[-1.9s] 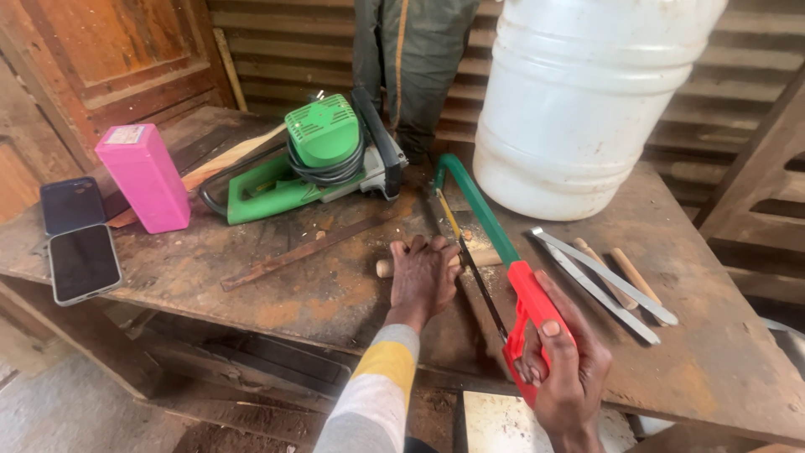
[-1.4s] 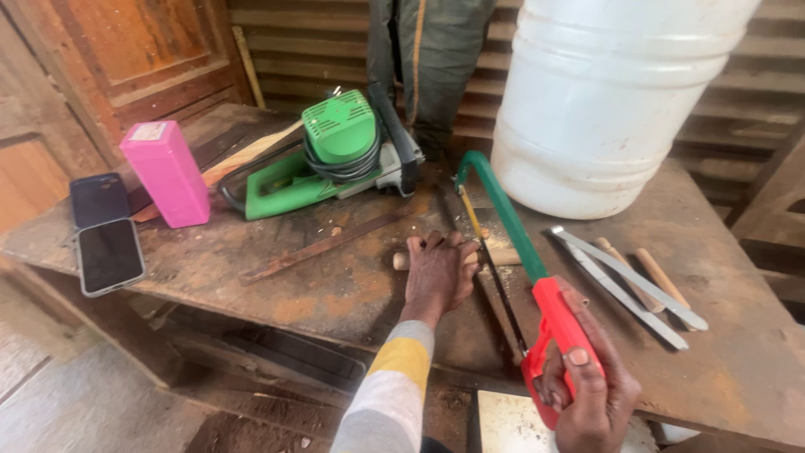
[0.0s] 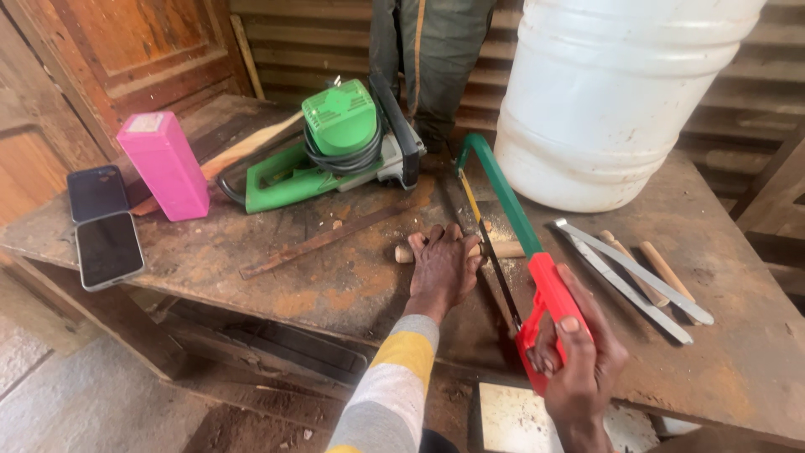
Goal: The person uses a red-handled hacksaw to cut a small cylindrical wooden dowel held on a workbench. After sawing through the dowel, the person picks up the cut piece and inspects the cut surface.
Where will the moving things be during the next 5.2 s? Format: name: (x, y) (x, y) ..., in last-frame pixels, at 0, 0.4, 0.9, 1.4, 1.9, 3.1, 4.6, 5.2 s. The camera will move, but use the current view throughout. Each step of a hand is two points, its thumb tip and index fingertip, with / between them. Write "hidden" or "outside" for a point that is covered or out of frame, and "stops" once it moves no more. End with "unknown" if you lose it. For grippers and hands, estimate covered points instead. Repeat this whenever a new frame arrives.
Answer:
right hand: (571, 320)/(564, 272) (575, 340)/(569, 292) (569, 316)/(560, 271) (563, 308)/(554, 265) (572, 314)/(569, 267) (571, 318)/(568, 268) (575, 308)/(566, 264) (565, 294)/(561, 253)

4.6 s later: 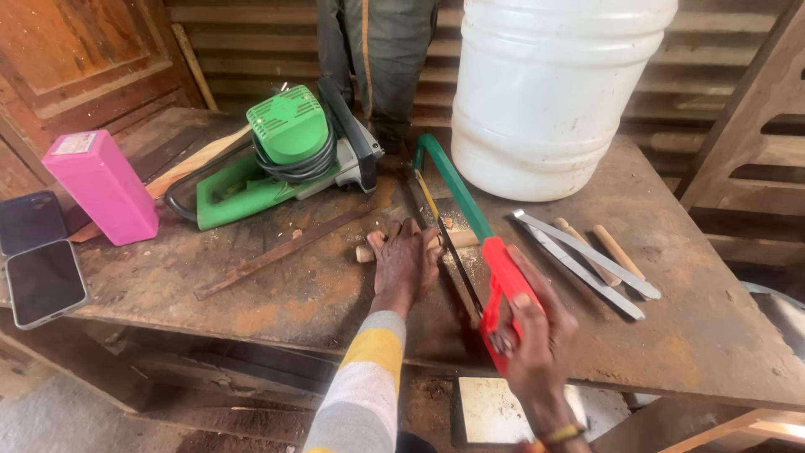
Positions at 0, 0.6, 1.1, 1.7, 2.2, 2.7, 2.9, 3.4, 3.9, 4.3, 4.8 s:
red-handled hacksaw: (483, 244) (477, 236) (474, 226) (477, 237) (473, 227) (490, 248) (473, 228) (480, 235) (492, 260) (486, 246) (475, 227)
right hand: (523, 296)/(513, 254) (513, 283)/(509, 243) (509, 268)/(502, 229) (513, 282)/(505, 242) (506, 270)/(501, 231) (526, 309)/(521, 262) (505, 272)/(499, 232) (510, 287)/(507, 247) (531, 325)/(526, 279) (523, 310)/(518, 270) (503, 274)/(501, 237)

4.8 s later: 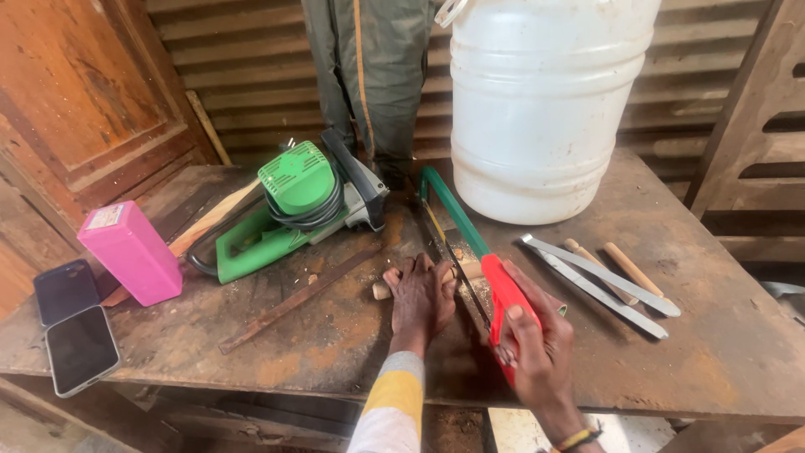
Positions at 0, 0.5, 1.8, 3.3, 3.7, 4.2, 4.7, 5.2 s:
red-handled hacksaw: (482, 263) (487, 266) (487, 272) (477, 262) (496, 294) (485, 273) (480, 267) (474, 261)
right hand: (514, 309)/(509, 270) (535, 325)/(511, 276) (530, 333)/(517, 289) (522, 306)/(506, 271) (559, 357)/(532, 308) (534, 328)/(521, 287) (529, 316)/(510, 278) (519, 304)/(506, 265)

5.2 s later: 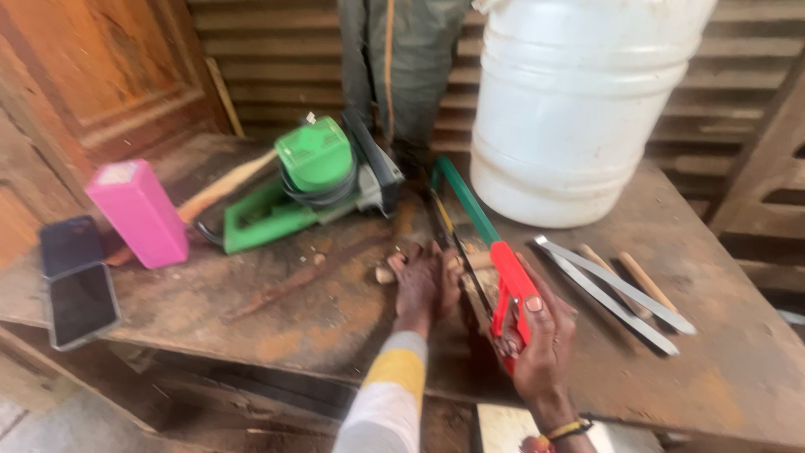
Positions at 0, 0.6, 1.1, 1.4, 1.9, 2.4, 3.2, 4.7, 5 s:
red-handled hacksaw: (491, 252) (487, 249) (487, 247) (500, 281) (486, 256) (487, 252) (502, 282) (484, 248) (500, 282)
right hand: (535, 300)/(523, 259) (530, 298)/(523, 258) (533, 294)/(523, 255) (550, 348)/(535, 304) (526, 304)/(512, 273) (533, 302)/(516, 262) (561, 349)/(543, 302) (531, 292)/(522, 257) (556, 350)/(536, 303)

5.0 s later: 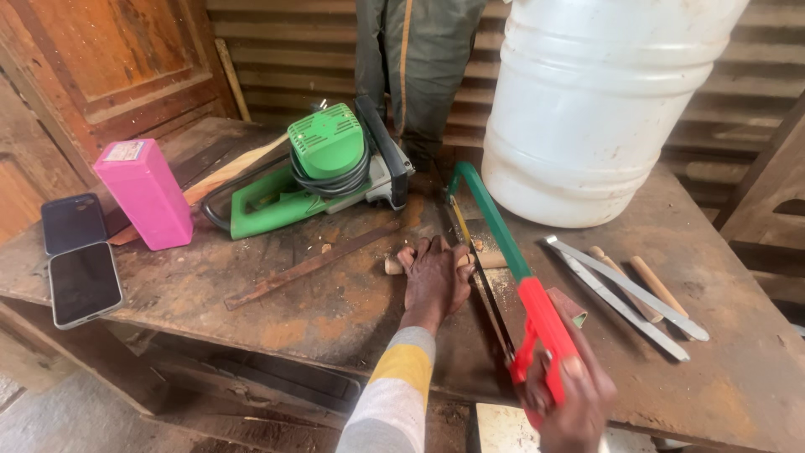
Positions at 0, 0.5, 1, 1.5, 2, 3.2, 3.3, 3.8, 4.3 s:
red-handled hacksaw: (518, 282) (503, 251) (500, 251) (506, 258) (518, 277) (564, 271) (558, 273) (515, 273) (451, 268)
long wooden dowel: (436, 263) (435, 262) (436, 263) (432, 261) (436, 261) (413, 259) (413, 260) (412, 255) (401, 258)
left hand: (471, 266)/(467, 257) (470, 268)/(469, 262) (466, 265)/(463, 258) (466, 265)/(462, 257) (468, 271)/(466, 257) (451, 259)/(432, 242) (453, 260)/(431, 243) (447, 256)/(431, 235) (434, 260)/(423, 230)
right hand: (575, 354)/(554, 305) (545, 303)/(534, 263) (548, 298)/(531, 261) (560, 312)/(543, 270) (572, 348)/(556, 302) (652, 318)/(568, 293) (642, 319)/(577, 293) (585, 307)/(547, 290) (480, 286)/(470, 284)

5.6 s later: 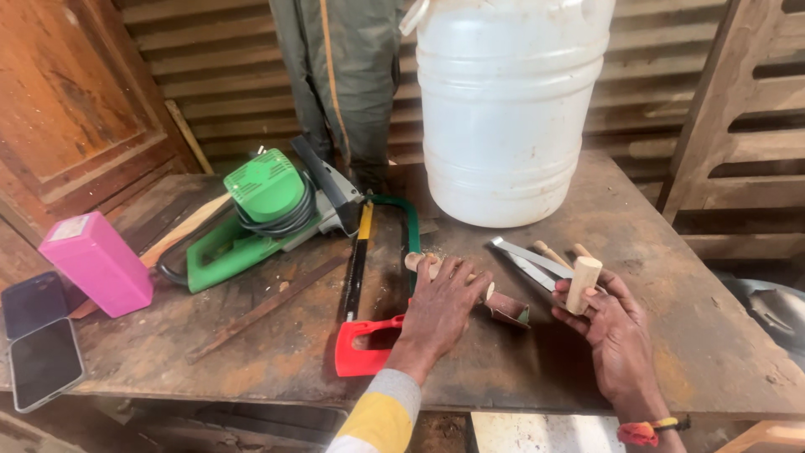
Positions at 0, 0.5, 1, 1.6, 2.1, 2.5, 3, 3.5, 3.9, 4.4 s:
long wooden dowel: (447, 276) (453, 267) (476, 242) stops
short wooden dowel piece: (582, 286) (595, 280) (592, 273) (513, 219) (462, 191) (444, 197) (446, 208) stops
folded reddish sandpaper: (508, 308) (508, 308) (522, 291) (481, 262) (461, 255) (461, 247) stops
left hand: (458, 304)/(486, 272) (484, 302)/(509, 274) (512, 302)/(510, 286) (482, 268)/(486, 266) (467, 259)/(462, 247) (460, 254)/(473, 246) stops
right hand: (592, 286)/(580, 268) (584, 296)/(569, 271) (583, 288)/(569, 274) (506, 280)/(508, 261) (485, 256)/(505, 221) (484, 262)/(502, 221) (490, 264)/(509, 232) (482, 262)/(502, 228) (484, 265)/(507, 226) (485, 264)/(508, 224)

